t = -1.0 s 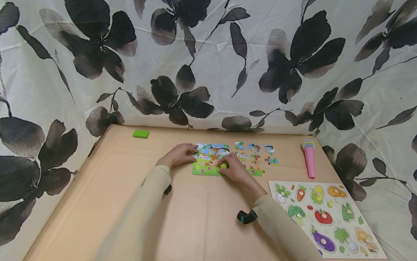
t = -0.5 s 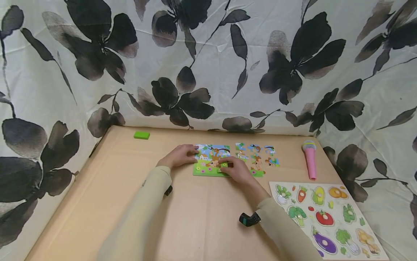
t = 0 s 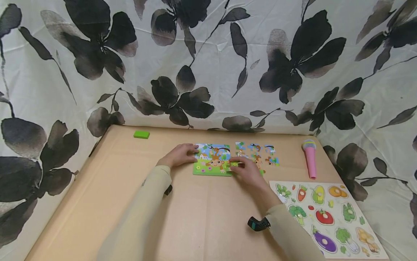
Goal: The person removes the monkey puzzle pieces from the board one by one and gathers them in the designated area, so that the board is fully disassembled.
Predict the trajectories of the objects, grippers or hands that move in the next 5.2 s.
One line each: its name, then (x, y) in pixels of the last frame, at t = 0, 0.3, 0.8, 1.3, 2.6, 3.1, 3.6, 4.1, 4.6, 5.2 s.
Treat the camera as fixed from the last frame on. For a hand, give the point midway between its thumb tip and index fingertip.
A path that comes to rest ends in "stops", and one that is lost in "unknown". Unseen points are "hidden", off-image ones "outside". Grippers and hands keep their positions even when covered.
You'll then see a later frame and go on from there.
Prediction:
green jigsaw puzzle piece: (234, 165) (247, 165) (272, 164) (276, 171) (275, 173) stops
right hand: (229, 164) (244, 165) (268, 164) (272, 172) (273, 174) (273, 174) (273, 173) (279, 163) (286, 147) unknown

